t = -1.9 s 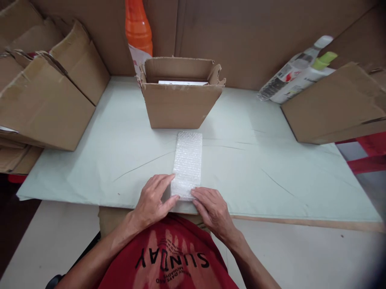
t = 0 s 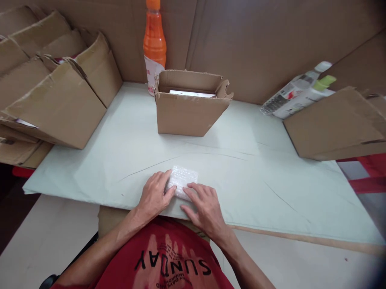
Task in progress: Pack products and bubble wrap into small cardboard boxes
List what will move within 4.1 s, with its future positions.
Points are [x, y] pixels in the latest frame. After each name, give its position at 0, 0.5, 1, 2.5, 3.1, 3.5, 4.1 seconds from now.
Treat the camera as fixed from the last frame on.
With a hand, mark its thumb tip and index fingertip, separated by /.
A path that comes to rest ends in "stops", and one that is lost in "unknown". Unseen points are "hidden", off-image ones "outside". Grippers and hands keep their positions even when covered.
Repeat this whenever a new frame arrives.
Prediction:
folded bubble wrap strip: [183, 181] [177, 186] [187, 190] [168, 89] hidden hidden hidden
cardboard box with white carton: [190, 104] [190, 104] [190, 104] [187, 101] [186, 97] [187, 94] [191, 106]
left hand: [171, 185]/[172, 172] [173, 190]/[167, 168] [178, 198]/[179, 171] [158, 109]/[163, 105] [157, 111]/[163, 106] [156, 113]/[160, 104] [163, 119]/[159, 101]
right hand: [186, 199]/[184, 188] [185, 194]/[185, 183] [194, 188]/[194, 180] [169, 72]/[170, 73] [163, 88]/[163, 88] [163, 90]/[167, 92] [209, 121]/[213, 112]

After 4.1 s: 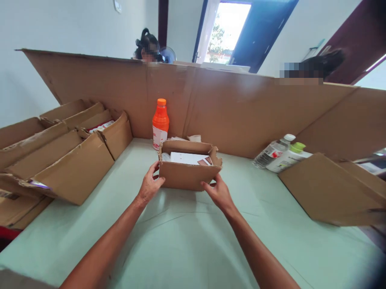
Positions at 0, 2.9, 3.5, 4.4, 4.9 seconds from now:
cardboard box with white carton: [188, 168] [350, 250] stops
cardboard box with purple-edged tissue packs: [66, 169] [66, 169] [67, 167] [133, 213] [168, 181]
left hand: [163, 177]/[161, 161] [193, 269]/[204, 251] [62, 167]/[67, 148] [101, 229]/[99, 210] [148, 196]/[143, 187]

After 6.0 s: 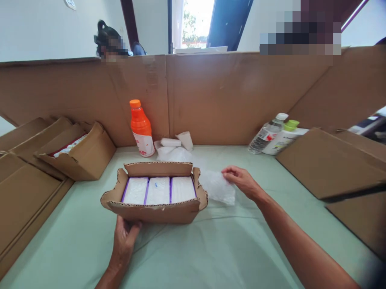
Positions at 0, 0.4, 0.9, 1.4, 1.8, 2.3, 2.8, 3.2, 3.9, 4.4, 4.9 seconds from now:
cardboard box with purple-edged tissue packs: [157, 195] [154, 197] [162, 172] [165, 173] [165, 173] [175, 175] [172, 172] [169, 169] [169, 169] [169, 169] [170, 175]
flat bubble wrap sheet: [217, 187] [214, 196] [214, 196] [225, 214] [173, 244] [175, 242] [175, 242] [177, 242] [174, 236] [172, 247] [172, 247]
left hand: [140, 219]/[132, 210] [137, 222]/[129, 208] [149, 195]/[138, 181] [140, 234]/[129, 215] [134, 219]/[124, 201] [150, 196]/[138, 178] [151, 197]/[139, 177] [147, 229]/[144, 205] [138, 237]/[141, 216] [132, 235]/[138, 218] [147, 199]/[136, 179]
right hand: [223, 174]/[222, 175] [221, 213]/[217, 199] [193, 187]/[190, 173] [215, 216]/[209, 212] [191, 229]/[185, 214] [194, 200]/[196, 184] [189, 196]/[191, 178] [192, 215]/[187, 201] [202, 234]/[201, 224] [202, 212]/[200, 197] [192, 196]/[192, 181]

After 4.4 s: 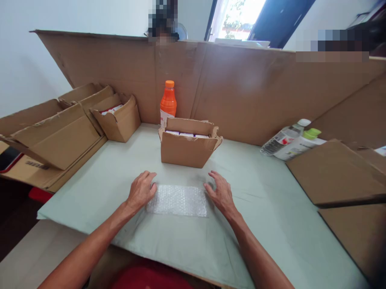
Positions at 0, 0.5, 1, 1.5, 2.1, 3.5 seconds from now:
flat bubble wrap sheet: [177, 201] [177, 201] [175, 199] [177, 199] [180, 204] [189, 140]
left hand: [151, 183]/[156, 174] [165, 163]/[159, 147] [161, 199]/[169, 198] [152, 196]/[153, 193] [159, 206]/[165, 204] [176, 130]/[166, 139]
right hand: [207, 183]/[207, 173] [201, 169]/[203, 160] [180, 206]/[174, 200] [199, 196]/[199, 193] [201, 207]/[195, 204] unknown

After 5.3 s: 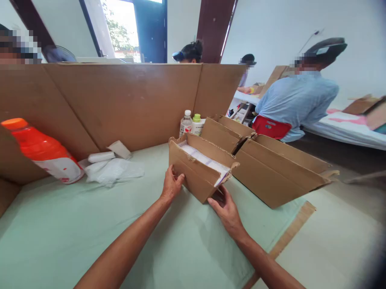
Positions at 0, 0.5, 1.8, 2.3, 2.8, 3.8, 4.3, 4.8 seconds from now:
cardboard box with purple-edged tissue packs: [199, 167] [212, 148] [203, 145] stops
cardboard box with snack pouches: outside outside outside outside outside [68, 215] [56, 220] [59, 218]
left hand: [183, 174]/[176, 164] [200, 167]/[197, 151] [78, 244]/[83, 223] outside unknown
right hand: [208, 196]/[215, 182] [215, 174]/[218, 166] unknown

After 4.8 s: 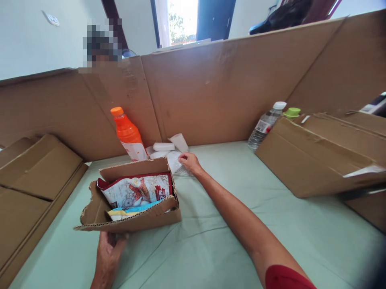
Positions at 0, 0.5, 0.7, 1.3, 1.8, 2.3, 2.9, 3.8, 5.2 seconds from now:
cardboard box with snack pouches: [133, 198] [132, 200] [134, 199] [135, 196] [129, 207] stops
rolled bubble wrap strip: [163, 147] [163, 147] [161, 146] [207, 203] outside [157, 280] outside [195, 262] [194, 237]
left hand: [125, 229]/[115, 218] [126, 229]/[116, 217] [127, 228]/[116, 216] [120, 233]/[102, 217] outside/[132, 251] outside/[118, 258] outside/[116, 263] outside/[163, 288] outside/[172, 246]
right hand: [179, 160]/[177, 159] [173, 154]/[168, 152] [167, 151]/[162, 150] [216, 210]/[216, 207] outside outside outside [211, 190]/[211, 187] outside

